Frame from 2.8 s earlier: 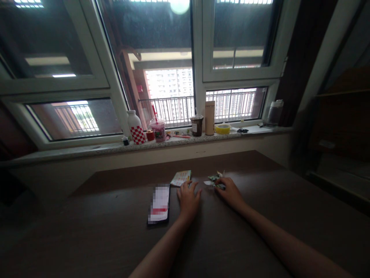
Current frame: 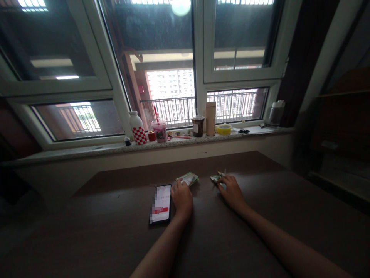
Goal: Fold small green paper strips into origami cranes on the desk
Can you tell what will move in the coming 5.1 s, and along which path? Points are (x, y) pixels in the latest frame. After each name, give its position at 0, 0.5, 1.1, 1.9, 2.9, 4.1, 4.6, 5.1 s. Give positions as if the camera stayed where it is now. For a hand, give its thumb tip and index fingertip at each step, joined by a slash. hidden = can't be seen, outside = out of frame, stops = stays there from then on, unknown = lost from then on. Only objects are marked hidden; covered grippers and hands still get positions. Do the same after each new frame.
green patterned paper sheet: (188, 180) (200, 186) (203, 188) (203, 195) (201, 195) (201, 195) (204, 196) (204, 197)
left hand: (184, 187)/(186, 185) (197, 193)/(199, 193) (201, 193)/(201, 194) (197, 191)/(193, 183) (197, 198)/(199, 199) (198, 200)/(201, 196) (203, 205)/(206, 204) (199, 203)/(203, 203)
right hand: (219, 183)/(217, 184) (217, 184)/(214, 184) (209, 195)/(207, 193) (208, 202)/(203, 198) (206, 201)/(206, 198) (207, 199)/(203, 199) (211, 196)/(204, 195) (209, 197)/(204, 194)

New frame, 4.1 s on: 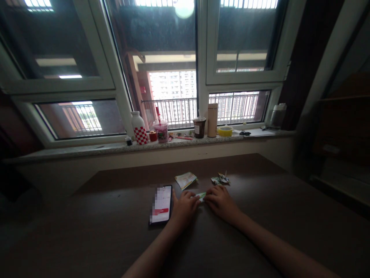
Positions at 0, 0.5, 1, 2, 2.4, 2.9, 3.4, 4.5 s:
left hand: (199, 201)/(202, 198) (203, 207)/(207, 206) (200, 205)/(203, 204) stops

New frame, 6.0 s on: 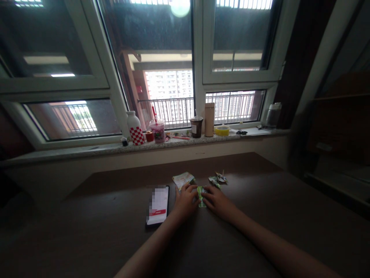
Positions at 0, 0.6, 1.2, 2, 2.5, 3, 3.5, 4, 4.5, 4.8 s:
right hand: (204, 201)/(199, 195) (207, 193)/(202, 193) (207, 196)/(205, 194) (211, 207)/(204, 193) (210, 198)/(208, 199) (209, 195)/(206, 192) (209, 194)/(205, 186) (208, 192)/(206, 190) (208, 194)/(206, 192) (209, 197)/(206, 193)

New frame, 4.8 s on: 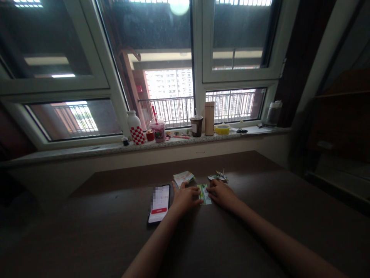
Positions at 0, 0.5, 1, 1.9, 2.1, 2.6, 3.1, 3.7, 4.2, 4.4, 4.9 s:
right hand: (209, 195)/(206, 191) (211, 202)/(207, 192) (211, 196)/(209, 196) (210, 189)/(207, 185) (210, 189)/(206, 184) (209, 190)/(207, 187) (209, 193)/(207, 188) (211, 203)/(208, 190) (210, 196)/(208, 191) (211, 195)/(209, 196) (209, 191)/(206, 187)

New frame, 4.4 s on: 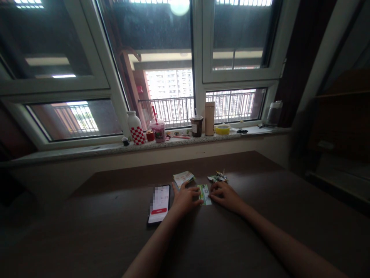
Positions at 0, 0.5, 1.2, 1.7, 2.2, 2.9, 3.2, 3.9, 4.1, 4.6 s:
right hand: (211, 196)/(209, 197) (209, 191)/(207, 188) (209, 191)/(208, 187) (210, 198)/(208, 189) (211, 205)/(208, 190) (211, 194)/(208, 193) (210, 191)/(207, 188) (210, 191)/(207, 185) (209, 193)/(207, 187) (210, 199)/(207, 190)

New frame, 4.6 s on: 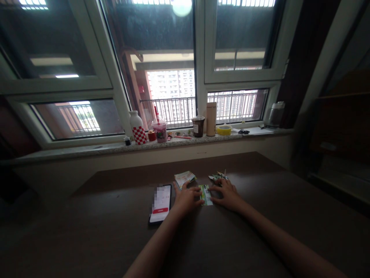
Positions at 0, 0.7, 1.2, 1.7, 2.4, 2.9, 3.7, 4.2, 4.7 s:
left hand: (205, 202)/(203, 195) (205, 202)/(203, 195) (204, 202)/(203, 195) (204, 202)/(204, 195) (204, 202)/(203, 194) (205, 204)/(205, 194) (205, 204)/(204, 198) (204, 198)/(204, 200) (203, 201)/(199, 185)
right hand: (211, 200)/(208, 190) (212, 198)/(209, 193) (212, 191)/(209, 190) (211, 190)/(208, 185) (210, 196)/(209, 187) (213, 204)/(210, 191) (208, 204)/(206, 201) (206, 201)/(206, 201) (212, 195)/(208, 189)

